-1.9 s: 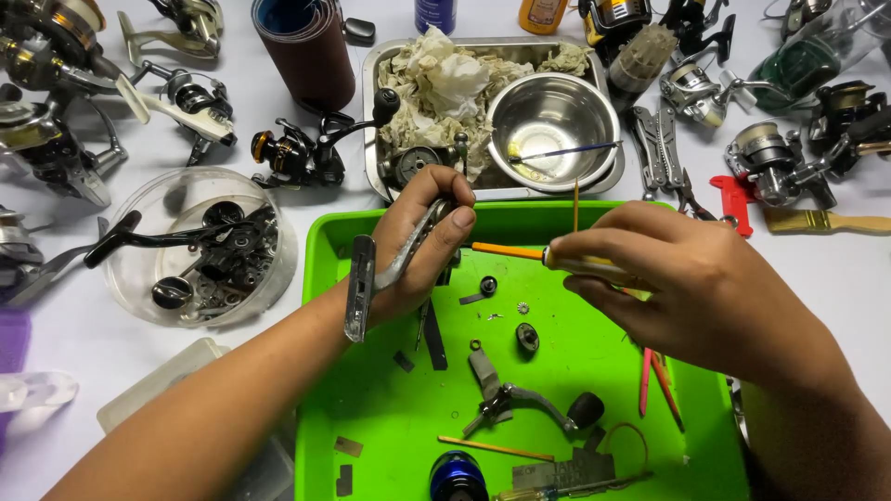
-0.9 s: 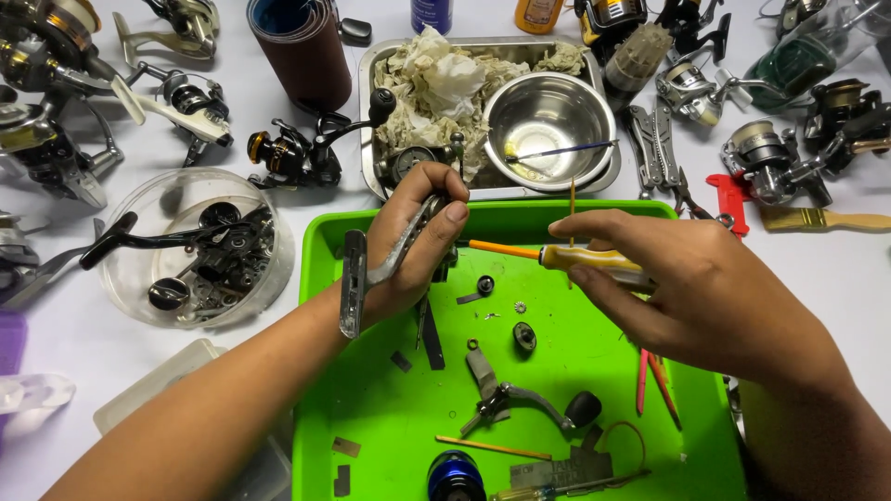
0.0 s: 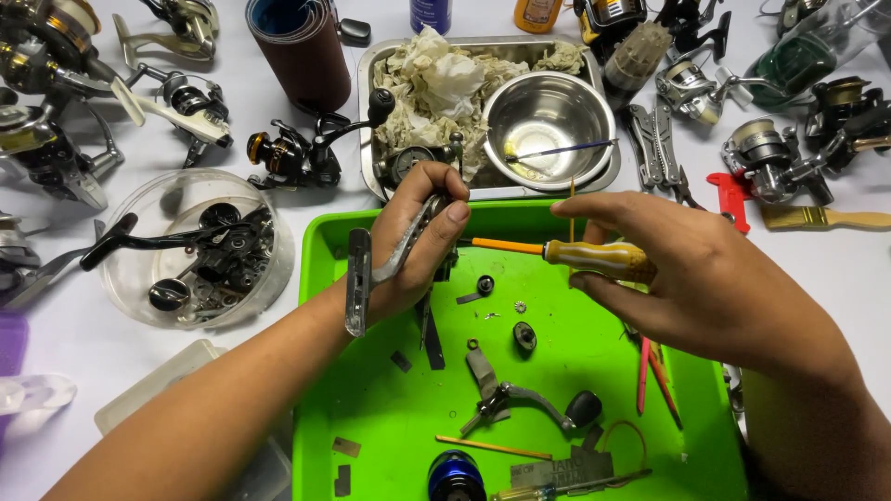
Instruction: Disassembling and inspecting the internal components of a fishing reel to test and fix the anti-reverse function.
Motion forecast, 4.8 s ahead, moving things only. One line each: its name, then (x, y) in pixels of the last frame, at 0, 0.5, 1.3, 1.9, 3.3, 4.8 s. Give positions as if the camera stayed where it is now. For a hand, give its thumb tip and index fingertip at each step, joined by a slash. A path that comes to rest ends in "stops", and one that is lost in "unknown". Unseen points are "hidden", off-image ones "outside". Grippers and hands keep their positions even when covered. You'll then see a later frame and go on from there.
orange-shaft screwdriver with yellow and white handle: (557, 252) (558, 253) (558, 256) (561, 254) (545, 278) (541, 281)
right hand: (579, 285)/(559, 213) (574, 279)/(552, 216) (583, 284)/(554, 233) (570, 283)/(565, 245) (554, 304)/(547, 270) (547, 293)/(542, 273)

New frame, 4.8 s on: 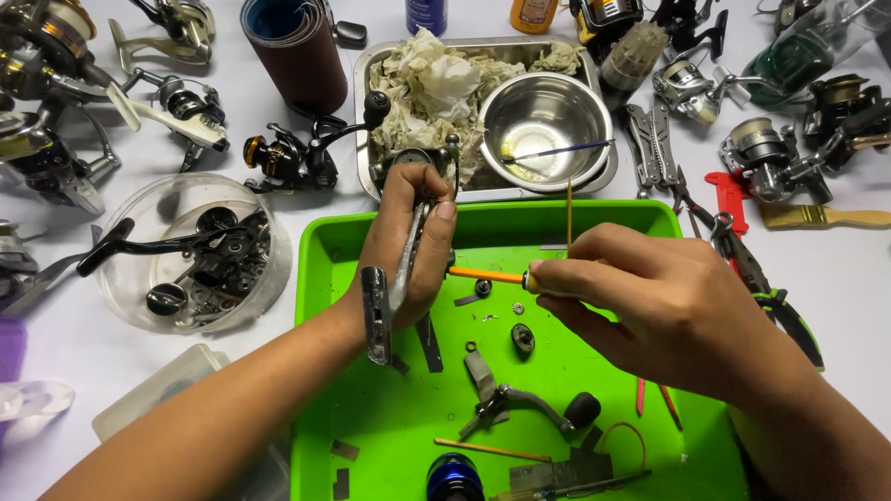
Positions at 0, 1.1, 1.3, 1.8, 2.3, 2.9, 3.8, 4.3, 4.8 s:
right hand: (544, 295)/(539, 274) (544, 311)/(544, 250) (548, 294)/(550, 274) (552, 300)/(539, 275) (561, 293)/(536, 271) (557, 306)/(545, 255) (554, 303)/(545, 262) (560, 305)/(545, 258) (577, 300)/(546, 242)

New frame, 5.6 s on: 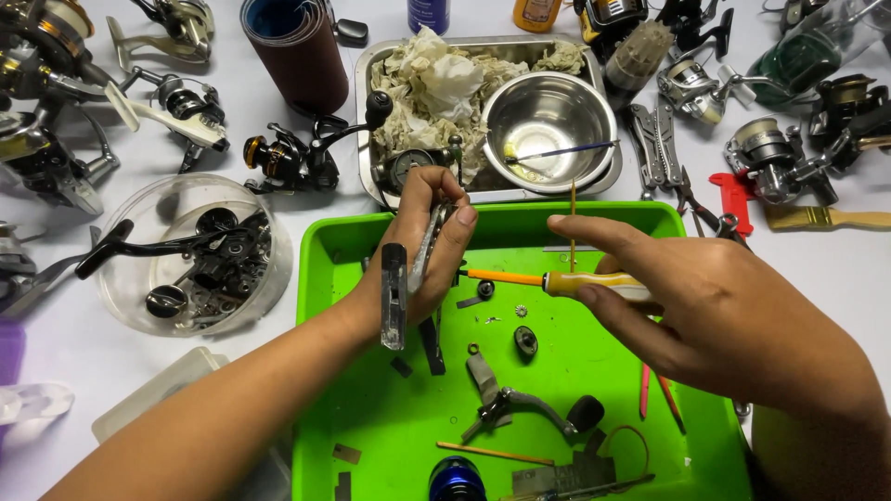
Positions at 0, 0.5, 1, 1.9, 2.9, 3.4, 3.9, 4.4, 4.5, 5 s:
gray metal fishing reel body: (426, 250) (426, 251) (423, 248) (418, 249) (419, 250) (430, 259) (457, 276) (445, 252) (448, 251) (455, 254)
orange-shaft screwdriver with yellow and white handle: (557, 284) (557, 285) (557, 283) (580, 279) (586, 269) (564, 234) (543, 255) (579, 282) (575, 288) (539, 269)
left hand: (469, 211)/(461, 200) (468, 210)/(460, 198) (464, 209)/(459, 197) (445, 212)/(458, 190) (445, 219)/(466, 199) (458, 240)/(465, 192) (505, 289)/(489, 205) (490, 233)/(467, 185) (489, 241)/(468, 187) (504, 248)/(461, 182)
right hand: (587, 303)/(554, 226) (588, 313)/(556, 253) (585, 315)/(553, 258) (599, 299)/(581, 270) (606, 291)/(586, 267) (522, 266)/(523, 271) (506, 273)/(502, 274) (530, 294)/(529, 292) (513, 295)/(536, 294) (493, 270)/(538, 298)

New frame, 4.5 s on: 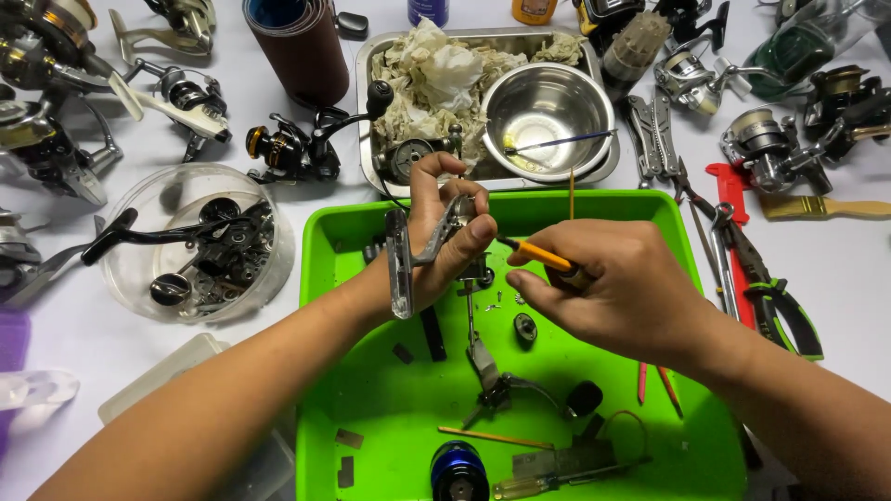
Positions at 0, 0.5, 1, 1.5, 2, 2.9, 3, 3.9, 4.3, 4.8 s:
gray metal fishing reel body: (447, 237) (454, 239) (465, 242) (465, 241) (469, 246) (431, 222) (429, 231) (447, 262) stops
orange-shaft screwdriver with yellow and white handle: (572, 270) (537, 253) (542, 241) (545, 247) (547, 256) (563, 271) (575, 258) stops
left hand: (487, 224)/(467, 174) (502, 232)/(459, 168) (516, 253)/(463, 174) (515, 252)/(469, 175) (516, 269)/(472, 179) (477, 201)/(436, 145) (473, 210)/(444, 150) (481, 261)/(490, 217) stops
right hand: (512, 278)/(534, 277) (492, 255)/(536, 281) (491, 255)/(497, 256) (488, 253)/(505, 263) (486, 269)/(509, 263) (526, 297)/(525, 293) (542, 283)/(532, 269) (582, 287)/(551, 258) stops

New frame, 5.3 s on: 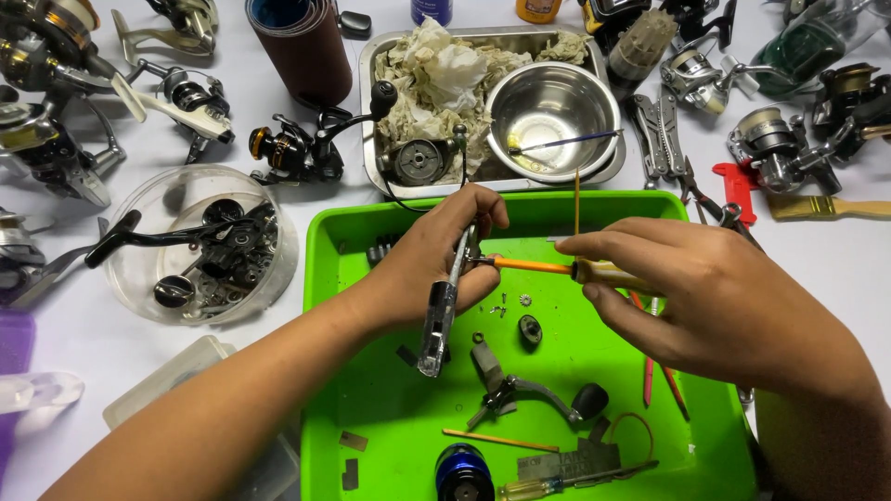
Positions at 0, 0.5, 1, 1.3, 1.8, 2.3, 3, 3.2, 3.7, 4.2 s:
gray metal fishing reel body: (457, 267) (457, 263) (478, 267) (480, 269) (489, 277) (486, 275) (446, 226) (434, 207) (430, 190) (502, 282)
orange-shaft screwdriver with yellow and white handle: (582, 271) (592, 265) (603, 243) (551, 250) (543, 261) (551, 266) (579, 246) (580, 236) (608, 197) (592, 242)
left hand: (484, 271)/(498, 230) (492, 263)/(498, 226) (509, 285)/(493, 201) (503, 279)/(494, 198) (512, 285)/(504, 212) (520, 285)/(500, 204) (481, 224)/(444, 157) (477, 200)/(446, 149) (455, 184)/(436, 108) (524, 326)/(542, 208)
right hand: (594, 294)/(561, 247) (606, 288)/(570, 258) (535, 265)/(540, 262) (494, 267)/(502, 262) (507, 278)/(520, 282) (522, 281)/(530, 283) (536, 258)/(532, 250) (543, 249)/(539, 235) (587, 209)/(567, 142) (547, 263)/(535, 237)

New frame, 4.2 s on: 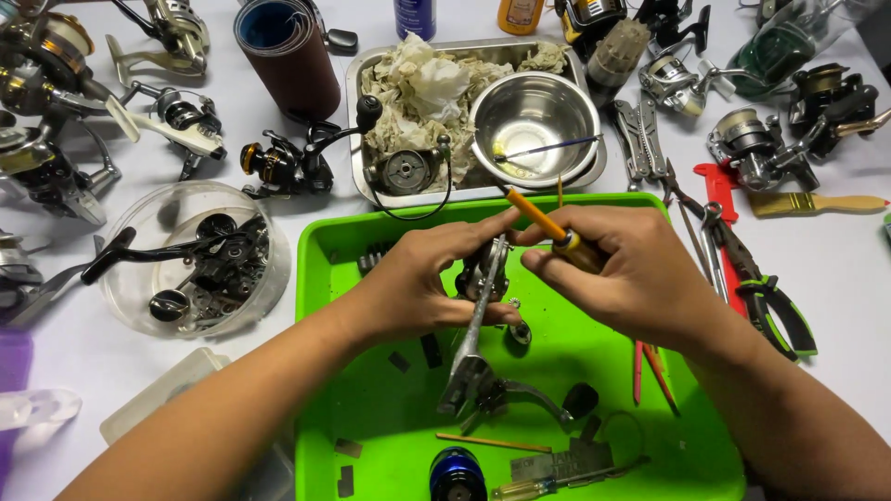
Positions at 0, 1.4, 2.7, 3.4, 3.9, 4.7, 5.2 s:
gray metal fishing reel body: (483, 284) (489, 284) (430, 220) (408, 179) (405, 175) (447, 200) (460, 223)
orange-shaft screwdriver with yellow and white handle: (568, 242) (558, 245) (551, 250) (626, 199) (550, 254) (533, 259) (533, 259)
left hand: (507, 327)/(518, 211) (511, 336)/(527, 224) (469, 215)/(452, 142) (421, 169)/(406, 116) (418, 169)/(409, 117) (437, 193)/(449, 139) (457, 218)/(487, 172)
right hand: (526, 264)/(514, 240) (522, 268)/(533, 272) (523, 276)/(514, 270) (610, 219)/(607, 169) (536, 269)/(525, 192) (511, 213)/(511, 200) (540, 196)/(537, 175)

